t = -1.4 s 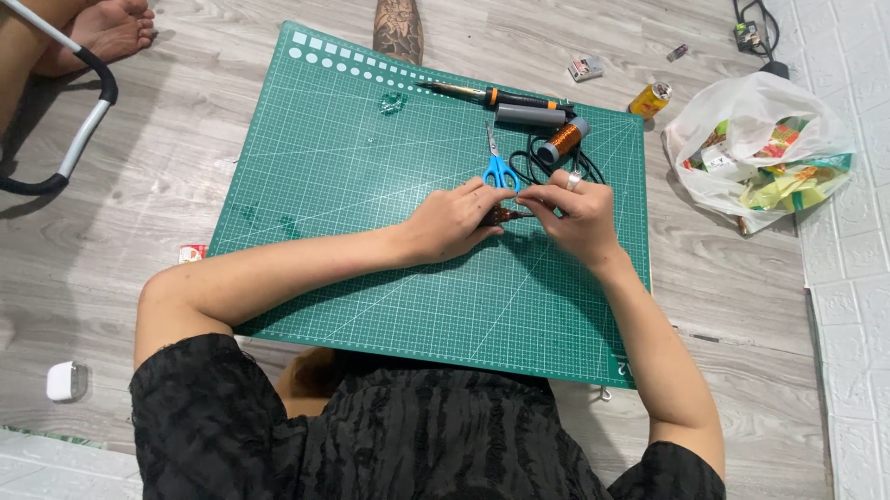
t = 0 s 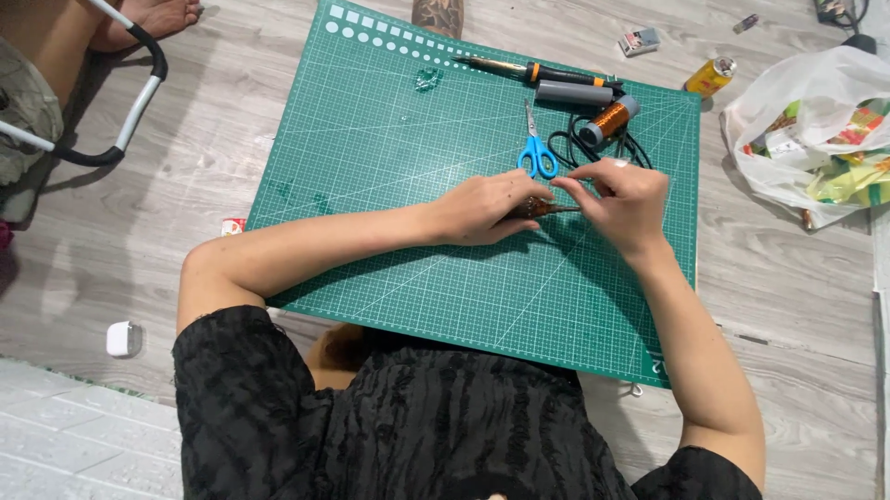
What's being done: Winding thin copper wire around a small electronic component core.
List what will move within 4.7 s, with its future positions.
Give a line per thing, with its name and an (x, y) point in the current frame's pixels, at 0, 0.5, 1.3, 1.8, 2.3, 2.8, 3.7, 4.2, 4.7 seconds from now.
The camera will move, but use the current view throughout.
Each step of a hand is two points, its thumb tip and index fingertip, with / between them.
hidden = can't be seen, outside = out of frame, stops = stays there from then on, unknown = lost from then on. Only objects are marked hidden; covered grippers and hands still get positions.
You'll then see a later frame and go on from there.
dark-handled screwdriver with copper wire coil: (534, 208) (530, 202) (509, 153) (519, 174) (525, 187) (529, 208) (526, 183) (514, 173) (528, 215)
left hand: (535, 223)/(550, 194) (535, 220)/(547, 189) (520, 159)/(521, 148) (530, 181)/(530, 162) (532, 195)/(542, 174) (533, 218)/(545, 180) (538, 193)/(541, 185) (531, 177)/(535, 170) (536, 221)/(539, 216)
right hand: (558, 175)/(572, 177) (551, 180)/(602, 207) (554, 177)/(541, 174) (558, 186)/(540, 187) (553, 189)/(539, 188) (559, 175)/(561, 178) (550, 189)/(558, 192) (554, 182)/(544, 194) (552, 186)/(541, 193)

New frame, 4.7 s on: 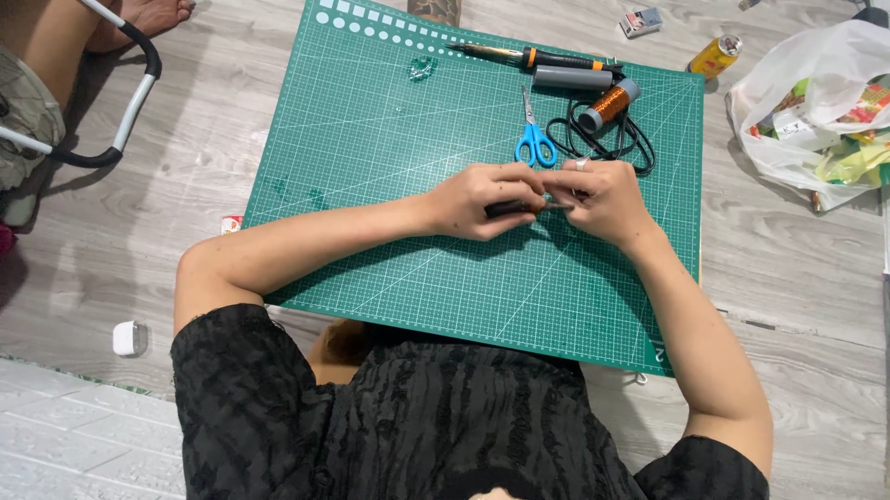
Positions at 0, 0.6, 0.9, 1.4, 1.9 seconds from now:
dark-handled screwdriver with copper wire coil: (526, 207) (523, 196) (522, 186) (517, 168) (521, 193)
left hand: (534, 213)/(537, 207) (535, 205)/(538, 190) (534, 193)/(542, 178) (527, 173)/(533, 160) (531, 198)/(540, 185)
right hand: (551, 177)/(540, 184) (550, 174)/(557, 181) (548, 175)/(562, 186) (554, 176)/(550, 179) (553, 169)/(557, 173)

